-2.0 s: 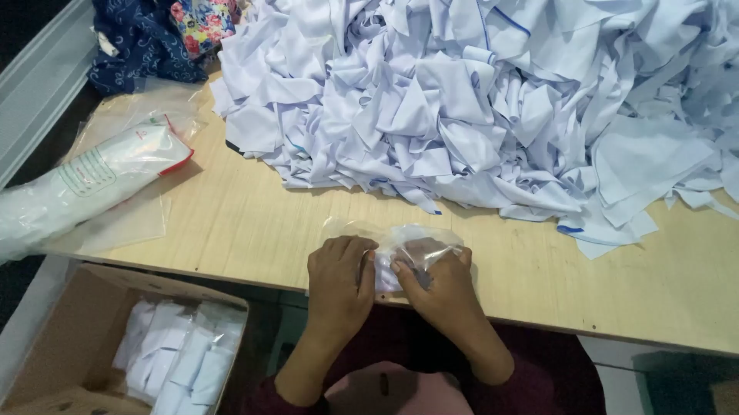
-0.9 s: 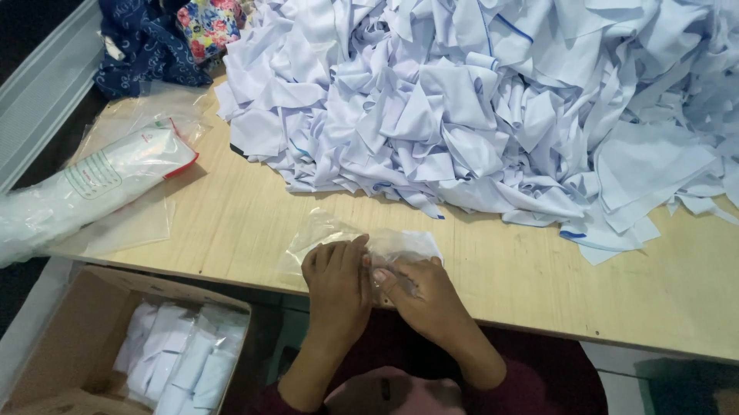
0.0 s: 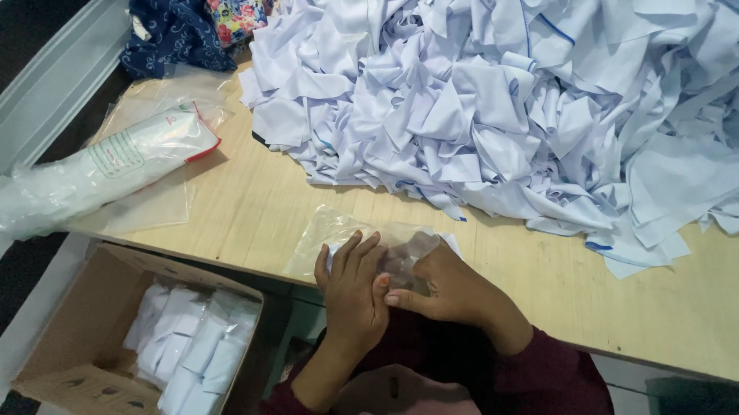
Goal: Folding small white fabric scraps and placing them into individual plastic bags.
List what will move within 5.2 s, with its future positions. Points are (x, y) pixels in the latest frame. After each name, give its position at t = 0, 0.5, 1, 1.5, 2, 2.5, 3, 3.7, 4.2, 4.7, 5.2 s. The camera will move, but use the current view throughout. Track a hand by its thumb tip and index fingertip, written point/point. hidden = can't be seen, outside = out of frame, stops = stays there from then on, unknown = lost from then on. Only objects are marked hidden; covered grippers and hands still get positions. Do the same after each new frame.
clear plastic bag: (367, 247) (366, 248) (371, 250) (372, 247) (365, 244) (360, 243) (353, 244) (341, 240) (354, 238) (407, 255) (403, 254)
rolled white fabric bundle: (341, 258) (317, 262) (305, 263) (297, 262) (291, 258) (306, 259) (317, 256) (320, 254) (338, 255) (394, 264) (389, 264)
left hand: (382, 274)/(387, 251) (375, 272)/(377, 238) (364, 267)/(360, 237) (358, 256)/(348, 227) (375, 247)/(379, 226) (326, 246)/(303, 230) (320, 234)/(317, 240) (317, 233)/(317, 240) (328, 236)/(337, 243) (390, 254)/(390, 250) (374, 248)/(385, 238)
right hand: (386, 299)/(425, 299) (375, 312)/(411, 291) (427, 251)/(417, 226) (386, 280)/(387, 237) (466, 212)/(457, 199) (412, 235)/(444, 215) (380, 247)/(366, 228) (350, 249)/(349, 249) (365, 244)/(359, 251) (433, 266)/(420, 275) (429, 262)/(419, 267)

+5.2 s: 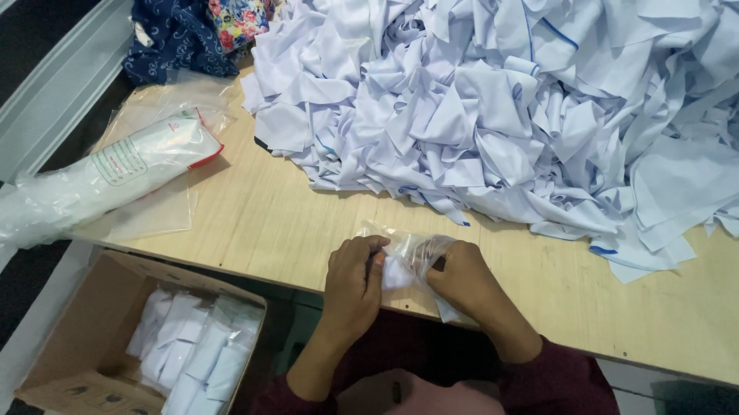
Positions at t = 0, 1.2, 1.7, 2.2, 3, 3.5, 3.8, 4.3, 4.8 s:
clear plastic bag: (406, 261) (404, 264) (406, 272) (413, 263) (391, 234) (385, 211) stops
rolled white fabric bundle: (393, 272) (383, 278) (361, 266) (361, 261) (316, 232) (323, 220) stops
long white fabric piece: hidden hidden hidden hidden hidden (366, 21) outside (484, 142) (516, 200)
left hand: (377, 255)/(388, 245) (379, 259)/(384, 259) (389, 265)/(387, 251) (388, 258)/(388, 261) (370, 242)/(365, 220) (397, 128)/(402, 120) (391, 113)/(400, 111) (433, 103)/(431, 105) (497, 162)/(497, 152)
right hand: (432, 268)/(422, 273) (405, 268)/(417, 276) (416, 271)/(422, 291) (474, 265)/(477, 226) (440, 153)/(441, 148) (375, 42)/(379, 41) outside (558, 173)/(554, 167) (551, 263)/(551, 229)

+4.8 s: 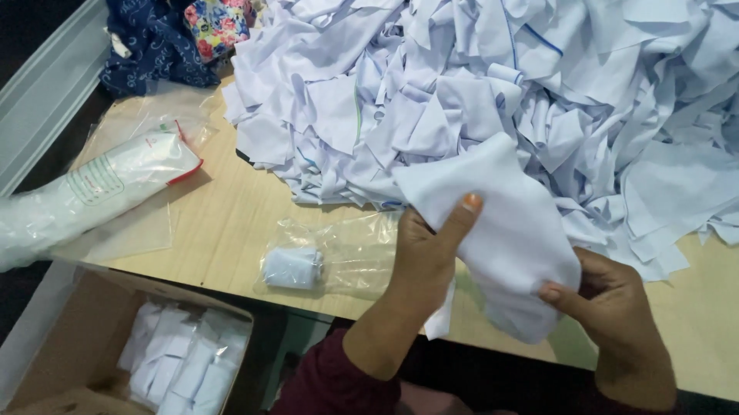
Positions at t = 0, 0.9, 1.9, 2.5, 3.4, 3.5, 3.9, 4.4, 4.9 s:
long white fabric piece: (502, 231) (531, 299) (530, 299) (522, 298) (610, 302) (617, 302) (619, 307) (641, 311) (621, 310)
small white fabric scrap: (440, 316) (440, 316) (440, 316) (440, 316) (440, 316) (440, 316) (440, 316) (452, 257) hidden
left hand: (477, 199)/(480, 184) (414, 286)/(447, 285) (419, 303)/(456, 276) (432, 322)/(436, 327) (417, 294)/(423, 260) (425, 307)/(427, 262) (429, 301)/(435, 264) (422, 243)/(446, 213) (494, 331)/(491, 294)
right hand: (540, 293)/(541, 254) (641, 316)/(634, 308) (639, 321)/(638, 313) (630, 388)/(623, 361) unknown

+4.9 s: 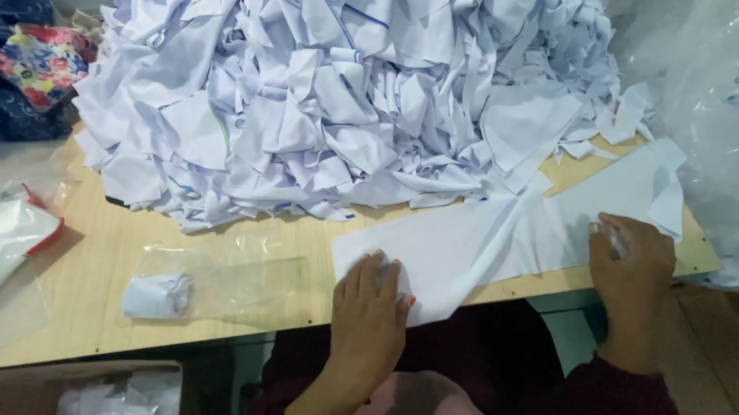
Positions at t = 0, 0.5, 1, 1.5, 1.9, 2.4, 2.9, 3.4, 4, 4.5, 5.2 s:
long white fabric piece: (508, 240) (499, 250) (474, 250) (409, 258) (405, 254) (425, 254) (421, 257) (417, 255) (416, 249) (415, 249) (422, 265)
left hand: (407, 295)/(396, 262) (320, 277)/(337, 238) (361, 258)/(372, 247) (338, 250)/(330, 276) (318, 274)/(302, 240) (345, 313)/(349, 299) (340, 321)/(340, 310) (324, 292)/(327, 293) (327, 256)/(325, 244) (320, 241)/(322, 235) (305, 279)/(332, 262)
right hand: (598, 231)/(600, 225) (665, 206)/(689, 212) (627, 201)/(623, 201) (505, 231)/(502, 224) (499, 244)/(514, 243) (540, 248)/(546, 236) (531, 302)/(524, 281) (529, 263)/(529, 248) (507, 235)/(508, 223) (499, 220)/(499, 213) (535, 254)/(534, 244)

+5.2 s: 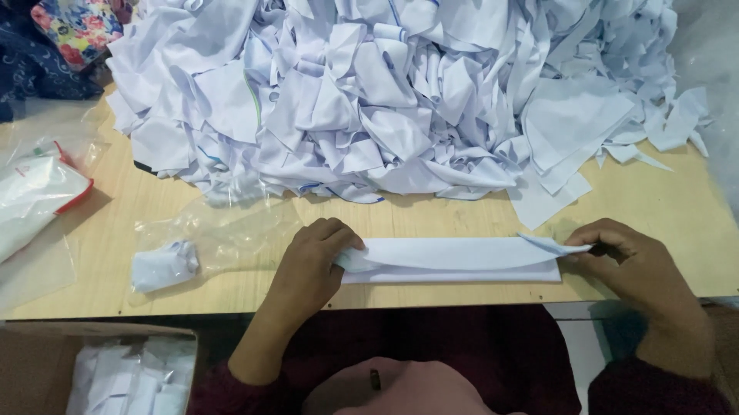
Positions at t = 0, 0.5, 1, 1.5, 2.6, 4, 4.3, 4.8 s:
long white fabric piece: (450, 259) (451, 260) (448, 260) (444, 257) (373, 253) (389, 266) (380, 261) (403, 213)
blue-edged white fabric strip: (554, 246) (600, 225) (591, 227) stops
left hand: (331, 262)/(360, 247) (342, 266)/(358, 253) (342, 271)/(358, 261) (463, 316)/(440, 263) (455, 318)/(441, 285) (364, 261)/(362, 257) (365, 262)/(333, 246) (387, 214)/(380, 197)
right hand: (569, 259)/(570, 249) (566, 253)/(555, 236) (540, 256)/(561, 247) (541, 249)/(559, 255) (386, 236)/(385, 204) (412, 260)/(423, 261) (376, 250)/(381, 234) (408, 227)/(415, 194)

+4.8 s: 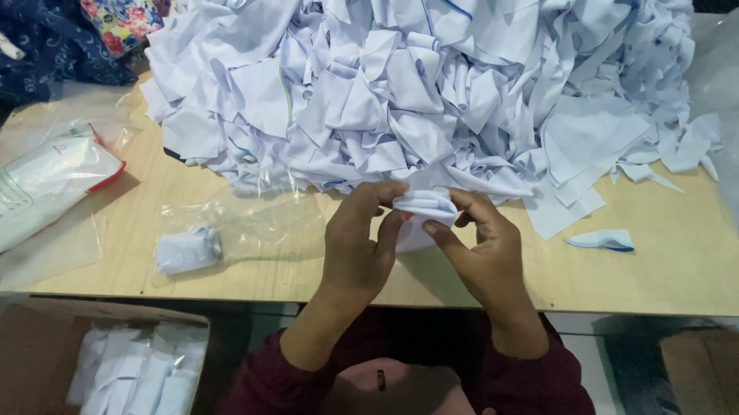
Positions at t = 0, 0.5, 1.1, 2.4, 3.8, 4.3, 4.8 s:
clear plastic bag: (240, 231) (240, 231) (240, 231) (240, 231) (253, 231) (367, 251) (376, 255)
rolled white fabric bundle: (189, 250) (189, 250) (189, 250) (189, 250) (207, 240) (311, 270) (324, 270)
long white fabric piece: (424, 213) (435, 279) (435, 264) (444, 256) (442, 253) (495, 245) (455, 257)
left hand: (409, 213)/(405, 196) (425, 312)/(426, 321) (423, 263)/(424, 265) (428, 248)/(425, 244) (316, 227)/(313, 224) (423, 278)/(422, 268) (329, 277)/(323, 251)
right hand: (426, 228)/(436, 196) (459, 319)/(447, 314) (454, 282)/(468, 264) (459, 261)/(456, 247) (459, 256)/(457, 245) (514, 253)/(515, 242) (474, 262)/(473, 248)

